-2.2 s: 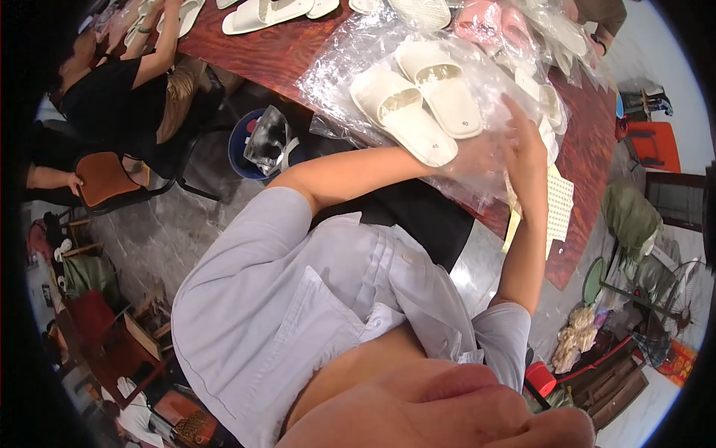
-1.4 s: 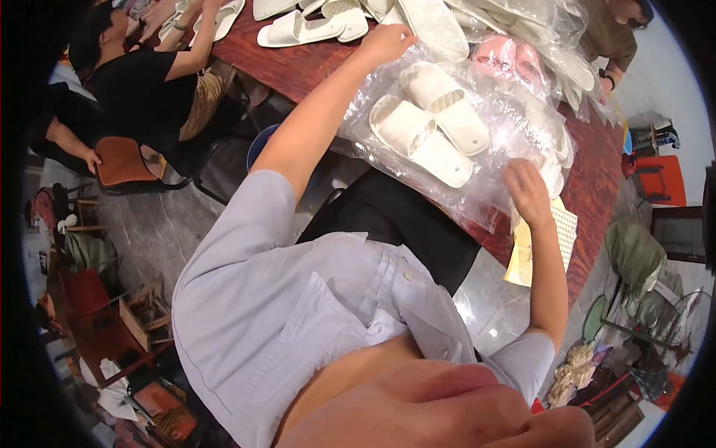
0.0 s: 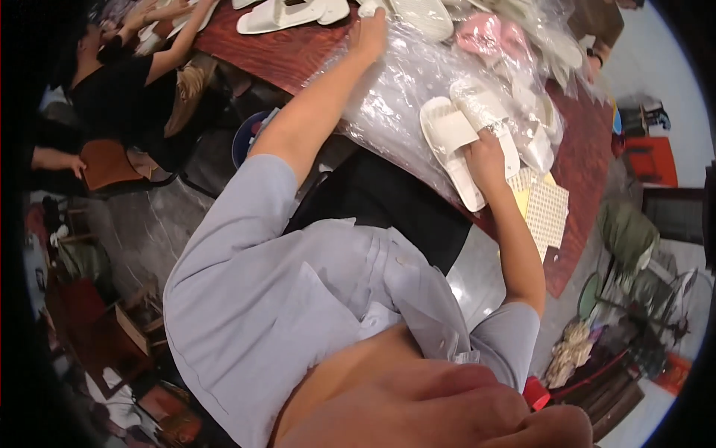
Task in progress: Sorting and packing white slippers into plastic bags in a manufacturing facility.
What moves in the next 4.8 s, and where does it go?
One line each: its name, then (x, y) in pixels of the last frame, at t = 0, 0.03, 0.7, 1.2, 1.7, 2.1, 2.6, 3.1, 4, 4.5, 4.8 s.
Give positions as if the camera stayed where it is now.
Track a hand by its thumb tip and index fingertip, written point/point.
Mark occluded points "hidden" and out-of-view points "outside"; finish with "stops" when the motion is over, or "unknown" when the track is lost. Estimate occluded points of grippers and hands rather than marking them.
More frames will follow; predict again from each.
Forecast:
pair of white slippers: (468, 132) (466, 133) (492, 161) (572, 160) (463, 104) (462, 111) (457, 119) stops
clear plastic bag: (420, 112) (414, 109) (403, 112) (418, 124) (404, 109) stops
left hand: (382, 23)/(381, 17) (384, 22)/(384, 12) (451, 122)/(459, 100) (456, 130)/(467, 108) (446, 117)/(452, 90) (435, 81)/(436, 68) (435, 80)/(447, 53) (460, 120)/(474, 92) stops
right hand: (466, 147)/(465, 138) (468, 149)/(468, 141) (491, 170)/(492, 153) (538, 162)/(546, 136) (458, 108)/(461, 97) (498, 142)/(490, 127) (485, 168)/(488, 163) (486, 166)/(491, 159) (481, 171)/(485, 168) stops

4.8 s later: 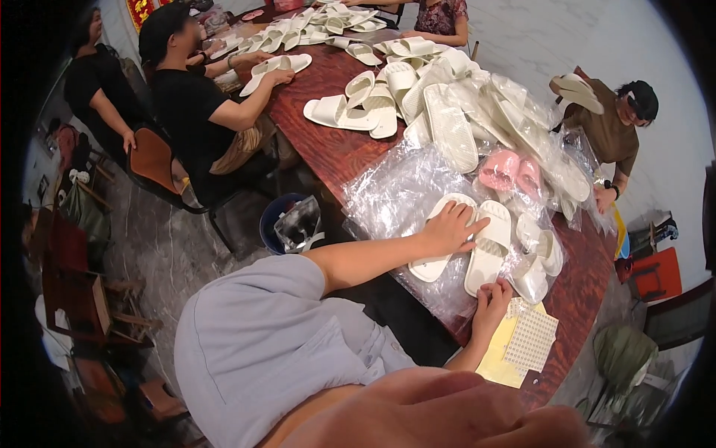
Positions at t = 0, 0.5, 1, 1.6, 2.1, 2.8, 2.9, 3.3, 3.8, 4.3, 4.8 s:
pair of white slippers: (467, 242) (469, 245) (472, 249) (474, 233) (382, 130) (348, 91) stops
clear plastic bag: (420, 218) (420, 218) (420, 218) (420, 218) (420, 218) (420, 218) (420, 218) (420, 218) (420, 218) (418, 236) (427, 230)
left hand: (471, 248)/(488, 220) (471, 247)/(487, 221) (475, 243)/(489, 215) (478, 221)/(494, 193) (380, 99)/(384, 79) (436, 226)/(443, 215) (432, 237)/(432, 228) (437, 239)/(447, 233) (451, 266)/(469, 248) (438, 281)/(450, 268) (413, 189)/(418, 170)
right hand: (481, 295)/(486, 291) (479, 295)/(487, 290) (446, 305)/(458, 293) (444, 305)/(453, 290) (446, 310)/(455, 292) (446, 307)/(455, 291) (445, 306)/(454, 289) (446, 306)/(456, 290) (465, 300)/(469, 284) (453, 263)/(468, 220) (462, 265)/(475, 219)

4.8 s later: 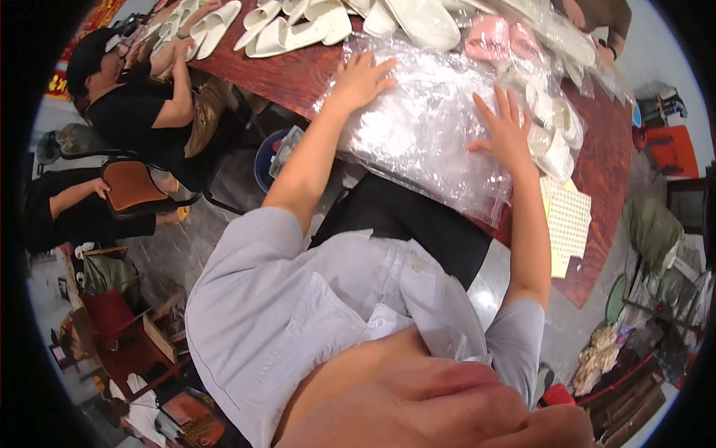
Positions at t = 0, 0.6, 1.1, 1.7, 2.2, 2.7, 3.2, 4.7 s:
pair of white slippers: (556, 132) (556, 132) (556, 132) (546, 132) (600, 139) (412, 101) (422, 117) (411, 103)
clear plastic bag: (556, 134) (556, 134) (556, 134) (544, 134) (584, 140) (446, 128) (456, 138) (440, 122)
left hand: (395, 85)/(393, 63) (462, 129)/(474, 100) (464, 152)/(474, 122) (468, 154)/(477, 124) (475, 154)/(483, 124) (468, 155)/(478, 123) (470, 163)/(491, 141) (410, 32)/(411, 25)
right hand: (475, 152)/(474, 99) (483, 147)/(485, 112) (502, 139)/(506, 118) (539, 138)/(556, 115) (632, 141)/(633, 132) (483, 97)/(478, 96) (565, 116)/(565, 112) (438, 115)/(421, 106)

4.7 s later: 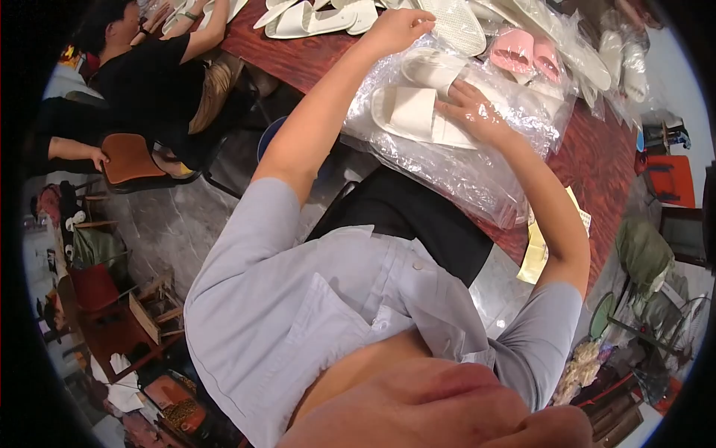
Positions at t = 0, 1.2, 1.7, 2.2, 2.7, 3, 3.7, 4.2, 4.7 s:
pair of white slippers: (431, 101) (449, 121) (471, 135) (495, 162) (503, 158) (513, 168) (349, 133) (504, 129) (502, 135)
clear plastic bag: (459, 123) (459, 131) (439, 130) (435, 121) (424, 118) (417, 120) (421, 115) stops
left hand: (438, 31)/(439, 25) (416, 37)/(413, 33) (418, 42)/(415, 38) (442, 52)/(441, 44) (473, 158)/(489, 130) (472, 154)/(485, 128) (474, 161)/(488, 135) (458, 132)/(468, 112) (460, 128)/(465, 103)
right hand: (453, 116)/(438, 105) (465, 148)/(445, 139) (486, 160)/(473, 147) (494, 180)/(497, 171) (494, 176)/(496, 167) (514, 184)/(517, 181) (385, 147)/(383, 135) (495, 138)/(500, 127) (532, 181)/(533, 170)

